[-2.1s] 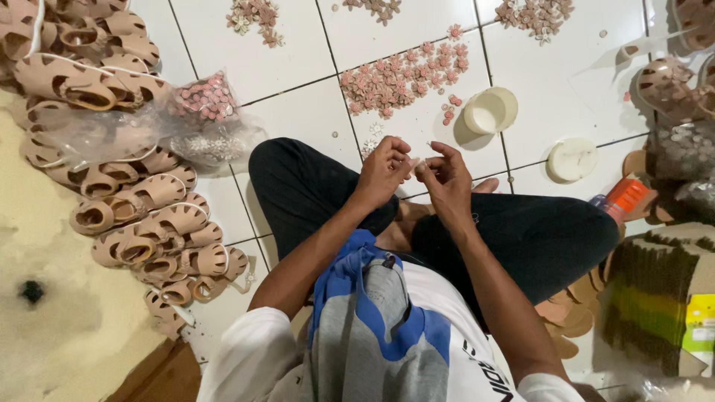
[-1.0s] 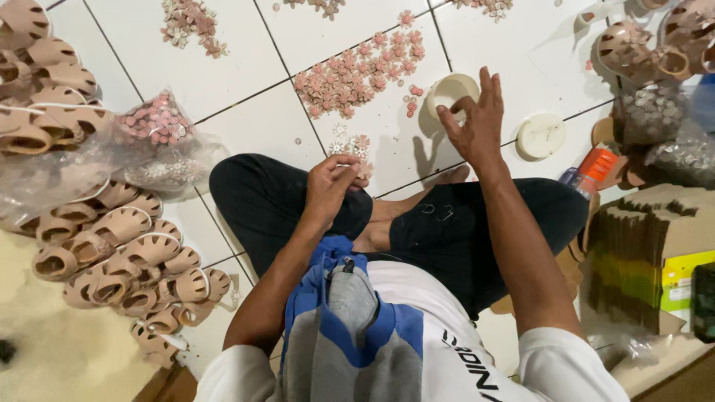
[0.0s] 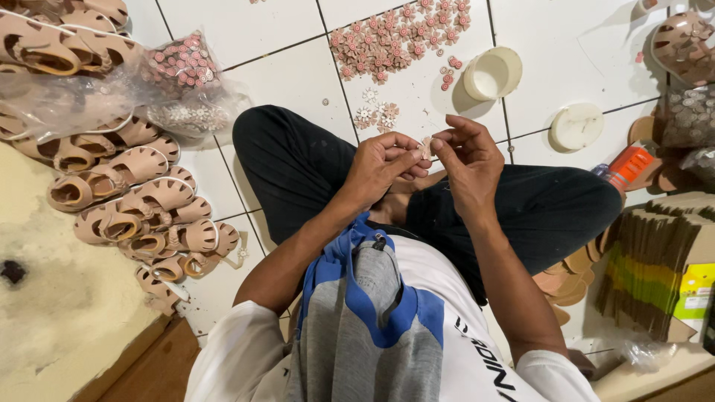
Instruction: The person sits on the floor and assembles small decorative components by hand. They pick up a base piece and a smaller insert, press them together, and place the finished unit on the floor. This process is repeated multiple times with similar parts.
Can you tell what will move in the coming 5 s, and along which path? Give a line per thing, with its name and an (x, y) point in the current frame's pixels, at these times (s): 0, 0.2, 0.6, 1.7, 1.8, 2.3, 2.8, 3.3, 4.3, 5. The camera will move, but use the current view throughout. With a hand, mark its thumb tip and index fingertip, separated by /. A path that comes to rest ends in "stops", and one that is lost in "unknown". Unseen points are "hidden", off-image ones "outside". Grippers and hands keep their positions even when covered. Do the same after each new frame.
pale pink flower cutout: (428, 147) (430, 146) (436, 142) (422, 147) (436, 136) (431, 142) (431, 145) (428, 153) (423, 156) (426, 163)
left hand: (416, 152)/(420, 152) (417, 149)/(421, 151) (423, 151)/(424, 149) (415, 149)/(419, 151) (413, 145)/(416, 147) (425, 139)/(428, 147) (416, 139)/(424, 150) (423, 155)/(422, 154) (418, 144)/(424, 146) (420, 156)/(424, 162)
right hand: (437, 143)/(448, 120) (441, 140)/(453, 123) (448, 138)/(461, 122) (434, 149)/(457, 117) (447, 140)/(468, 114) (438, 150)/(458, 125) (435, 153)/(446, 133) (435, 153)/(457, 122) (433, 159)/(448, 138) (438, 161)/(459, 126)

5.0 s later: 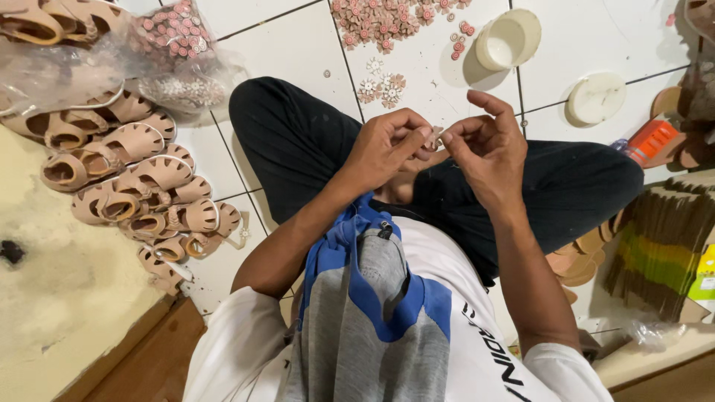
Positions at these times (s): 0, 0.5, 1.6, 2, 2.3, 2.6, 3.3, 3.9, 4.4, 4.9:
pale pink flower cutout: (435, 137) (434, 127) (436, 125) (433, 118) (407, 108) (361, 90) (373, 98) (379, 110) (393, 117) (402, 122)
left hand: (429, 130)/(432, 136) (420, 121)/(435, 124) (426, 128)/(432, 126) (421, 118)/(434, 122) (397, 104)/(409, 102) (348, 90)/(357, 92) (361, 98)/(369, 101) (368, 106)/(375, 111) (384, 114)/(391, 118) (392, 119)/(398, 122)
right hand: (447, 135)/(472, 96) (445, 139)/(452, 124) (437, 136)/(440, 128) (440, 140)/(445, 124) (447, 127)/(455, 107) (430, 88)/(440, 58) (445, 59)/(455, 31) (443, 60)/(455, 42) (459, 78)/(472, 61) (457, 89)/(472, 65)

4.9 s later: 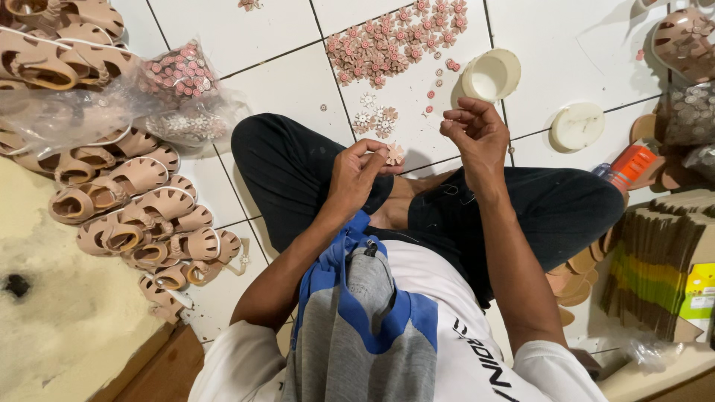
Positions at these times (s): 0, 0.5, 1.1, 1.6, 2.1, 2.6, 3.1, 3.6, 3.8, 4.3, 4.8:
pale pink flower cutout: (394, 154) (394, 154) (408, 153) (411, 153) (416, 161) (415, 164) (417, 162) (416, 162) (415, 164) stops
small round pink button: (444, 123) (439, 130) (422, 158) (412, 157) (416, 161) (417, 166) (416, 162) (416, 163) (416, 164) (414, 167) (413, 170)
left hand: (385, 151)/(391, 153) (387, 150)/(393, 153) (398, 152)/(405, 150) (405, 154)/(411, 151) (408, 160)/(416, 156) (411, 165)/(413, 161) (404, 161)/(407, 161) (409, 165)/(411, 164) stops
right hand: (445, 123)/(457, 101) (437, 133)/(449, 110) (428, 157)/(449, 134) (419, 156)/(441, 133) (426, 157)/(439, 130) (424, 161)/(438, 135) (429, 157)/(437, 134) (420, 164)/(432, 136) (421, 164)/(434, 136) (420, 166)/(432, 142) (423, 168)/(434, 142)

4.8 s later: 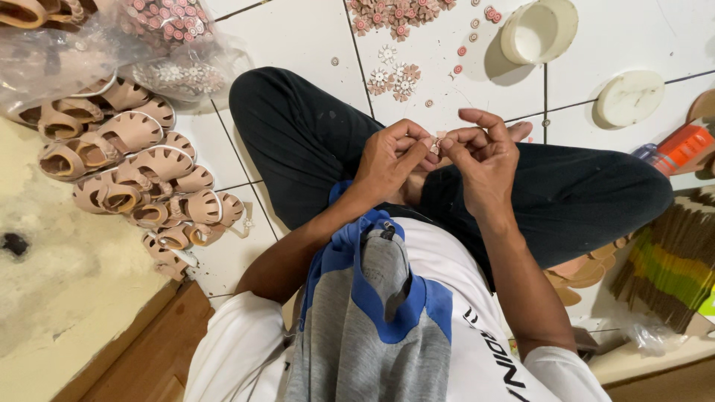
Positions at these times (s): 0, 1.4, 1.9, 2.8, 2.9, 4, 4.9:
pale pink flower cutout: (437, 144) (423, 122) (400, 90) hidden hidden hidden hidden
small round pink button: (435, 145) (423, 122) hidden hidden hidden hidden hidden
left hand: (428, 143)/(430, 144) (411, 126)/(417, 128) (400, 84)/(403, 88) outside outside/(366, 3) (422, 84)/(407, 76) (428, 104)/(430, 84)
right hand: (446, 143)/(461, 113) (462, 133)/(465, 122) (451, 136)/(460, 119) stops

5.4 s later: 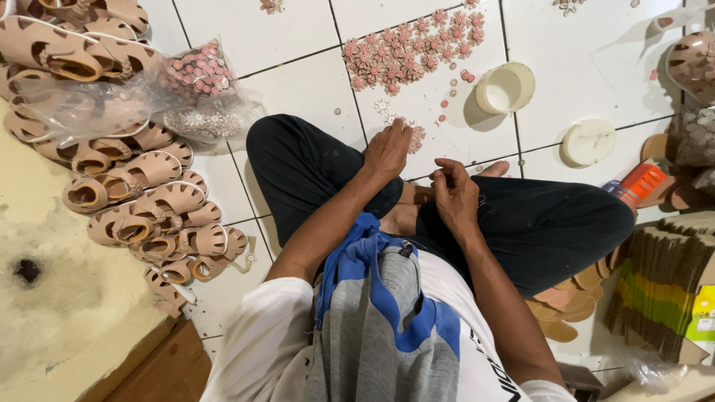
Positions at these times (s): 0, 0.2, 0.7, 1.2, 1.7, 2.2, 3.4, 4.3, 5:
pale pink flower cutout: hidden hidden (418, 168) (429, 181) (426, 182) (426, 188) (420, 187) (416, 169) (397, 149)
left hand: (407, 140)/(415, 124) (413, 135)/(415, 123) (424, 169)/(413, 165) (429, 190)/(423, 184) (417, 167)/(421, 172) (427, 181)/(425, 184) (417, 172)/(424, 180) (413, 165)/(414, 164) (390, 146)/(396, 148)
right hand: (438, 173)/(439, 161) (438, 172)/(439, 160) (436, 172)/(438, 160) (431, 180)/(437, 164) (436, 178)/(444, 160) (434, 179)/(442, 164) (430, 181)/(435, 167) (479, 136)/(491, 120) (486, 91)/(497, 98)

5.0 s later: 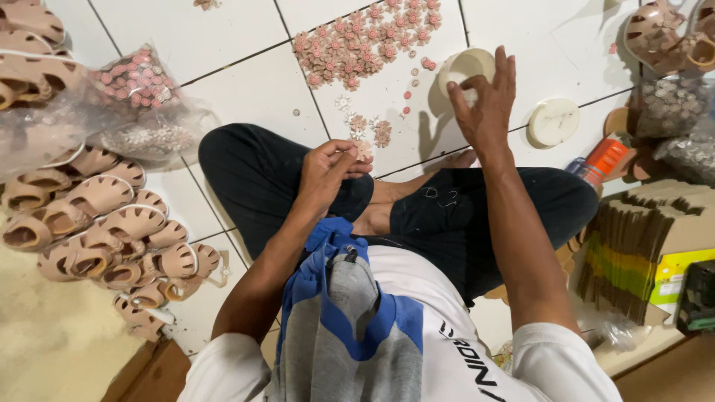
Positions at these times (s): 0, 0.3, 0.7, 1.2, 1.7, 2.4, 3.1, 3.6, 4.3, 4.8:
pale pink flower cutout: (362, 151) (378, 156) (387, 163) (389, 161) (390, 160) (365, 158) (359, 159) (359, 160) (378, 166) (382, 166)
small round pink button: (406, 111) (406, 111) (406, 111) (406, 111) (406, 111) (406, 111) hidden hidden (385, 165) (383, 164)
left hand: (354, 149)/(360, 148) (368, 152)/(377, 151) (375, 158)/(386, 159) (378, 160)/(392, 163) (378, 156)/(389, 157) (354, 155)/(366, 161) (349, 156)/(361, 162) (346, 158)/(360, 162) (368, 160)/(380, 165) (372, 163)/(384, 165)
right hand: (447, 80)/(459, 85) (432, 126)/(434, 119) (398, 166)/(403, 150) (395, 176)/(388, 166) (391, 177)/(399, 172) (410, 105)/(419, 78) (404, 103)/(414, 84) (400, 119)/(396, 98) (389, 165)/(406, 141) (399, 161)/(410, 136)

